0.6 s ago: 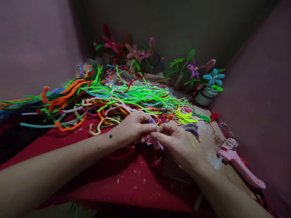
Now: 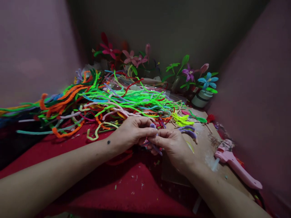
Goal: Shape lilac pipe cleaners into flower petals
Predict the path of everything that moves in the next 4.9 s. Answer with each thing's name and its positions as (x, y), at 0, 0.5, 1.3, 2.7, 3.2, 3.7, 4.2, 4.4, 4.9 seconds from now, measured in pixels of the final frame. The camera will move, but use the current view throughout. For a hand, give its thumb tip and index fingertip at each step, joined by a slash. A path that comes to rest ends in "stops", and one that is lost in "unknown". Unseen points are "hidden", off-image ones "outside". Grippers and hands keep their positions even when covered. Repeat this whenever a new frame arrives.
lilac pipe cleaner petal: (153, 136) (155, 134) (152, 137) (157, 126) (158, 130) (161, 125) (164, 124) (168, 123) (161, 128)
left hand: (158, 132)/(154, 133) (153, 141)/(158, 136) (155, 133)/(155, 133) (156, 130)/(152, 132) (152, 134)/(147, 138) (160, 133)/(155, 141) (163, 138)/(154, 143) (163, 143)/(157, 146) (157, 128)/(156, 125)
right hand: (148, 137)/(148, 143) (148, 132)/(149, 140) (145, 138)/(147, 144) (154, 130)/(153, 135) (153, 131)/(155, 135) (158, 125)/(158, 128) (159, 125)/(161, 131) (164, 121)/(167, 128) (157, 127)/(161, 136)

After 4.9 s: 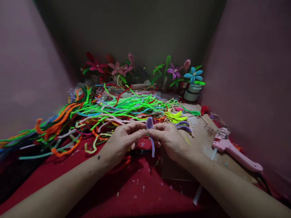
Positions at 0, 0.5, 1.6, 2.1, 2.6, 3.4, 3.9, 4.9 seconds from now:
lilac pipe cleaner petal: (151, 130) (147, 133) (141, 137) (143, 138) (145, 139) (146, 146) (147, 147) (150, 129)
left hand: (146, 131)/(147, 128) (145, 131)/(148, 132) (145, 131)/(144, 131) (145, 131)/(146, 133) (147, 132)/(148, 135) (145, 133)/(148, 135) (144, 129)/(144, 135) (152, 136)/(148, 141)
right hand: (146, 131)/(152, 138) (144, 137)/(150, 143) (141, 146)/(142, 146) (145, 143)/(146, 147) (144, 141)/(150, 147) (141, 143)/(145, 149) (141, 143)/(147, 150) (147, 128)/(149, 131)

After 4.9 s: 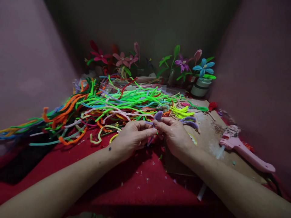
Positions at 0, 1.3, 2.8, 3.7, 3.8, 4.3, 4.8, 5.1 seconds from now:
lilac pipe cleaner petal: (156, 122) (154, 124) (152, 129) (152, 128) (152, 129) (151, 129) (152, 127) (151, 127)
left hand: (158, 129)/(154, 135) (154, 128)/(151, 132) (150, 133)/(149, 132) (153, 130)/(150, 135) (152, 130)/(149, 134) (152, 128)/(150, 133) (149, 131)/(147, 133) (151, 129)/(148, 134)
right hand: (153, 121)/(155, 124) (155, 124)/(154, 126) (154, 126)/(154, 130) (155, 118)/(154, 122) (155, 119)/(154, 121) (154, 121)/(154, 121) (161, 112)/(153, 119) (153, 121)/(152, 129)

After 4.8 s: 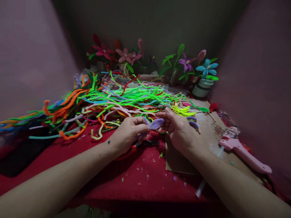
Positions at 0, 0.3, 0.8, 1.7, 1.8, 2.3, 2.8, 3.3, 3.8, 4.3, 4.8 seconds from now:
lilac pipe cleaner petal: (155, 125) (153, 125) (155, 127) (152, 124) (152, 123) (156, 121) (157, 124) (155, 125) (159, 121) (150, 132) (159, 121)
left hand: (151, 129)/(150, 131) (154, 127)/(150, 131) (154, 128)/(150, 132) (153, 124)/(148, 129) (153, 124)/(150, 129) (154, 125)/(151, 125) (150, 133)/(155, 132) (152, 129)/(151, 133) (152, 129)/(150, 131) (148, 132)/(149, 145) (149, 132)/(151, 131)
right hand: (165, 110)/(156, 117) (156, 119)/(155, 127) (158, 117)/(159, 130) (155, 119)/(153, 123) (156, 118)/(154, 125) (154, 123)/(154, 127) (153, 127)/(157, 133) (155, 127)/(154, 131) (154, 126)/(155, 131) (152, 132)/(152, 134) (154, 125)/(156, 131)

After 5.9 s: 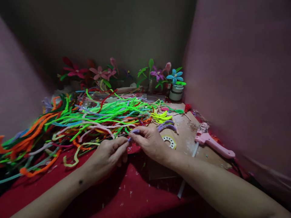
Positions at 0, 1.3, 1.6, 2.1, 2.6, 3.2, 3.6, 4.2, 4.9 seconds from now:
lilac pipe cleaner petal: (133, 134) hidden (158, 125) stops
long lilac pipe cleaner: (90, 112) hidden hidden hidden hidden (108, 68) (143, 121) (141, 123) (139, 118)
right hand: (131, 134)/(132, 141) (152, 109)/(149, 115) (167, 91)/(164, 94) (134, 135)/(132, 137) (134, 141)/(132, 143) (132, 139)/(129, 142) (143, 114)/(139, 118) (157, 103)/(156, 105) (162, 102)/(162, 103)

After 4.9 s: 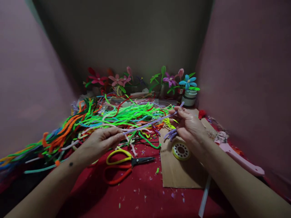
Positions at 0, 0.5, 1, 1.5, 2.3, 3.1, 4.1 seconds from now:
long lilac pipe cleaner: (154, 122) (142, 125) (156, 127) (158, 127) (161, 125) (175, 118) (169, 123)
scissors with red and yellow handles: (129, 163) (129, 163) (129, 163) (129, 163) (130, 164) hidden (133, 142)
left hand: (126, 136)/(127, 141) (127, 137)/(128, 138) (141, 148)/(141, 150) (140, 149)/(141, 152) (124, 163)/(125, 164) unknown
right hand: (177, 108)/(177, 109) (162, 118)/(158, 116) (144, 142)/(142, 145) (144, 145)/(144, 150) (149, 137)/(149, 138) (157, 125)/(155, 127) (153, 131)/(152, 135)

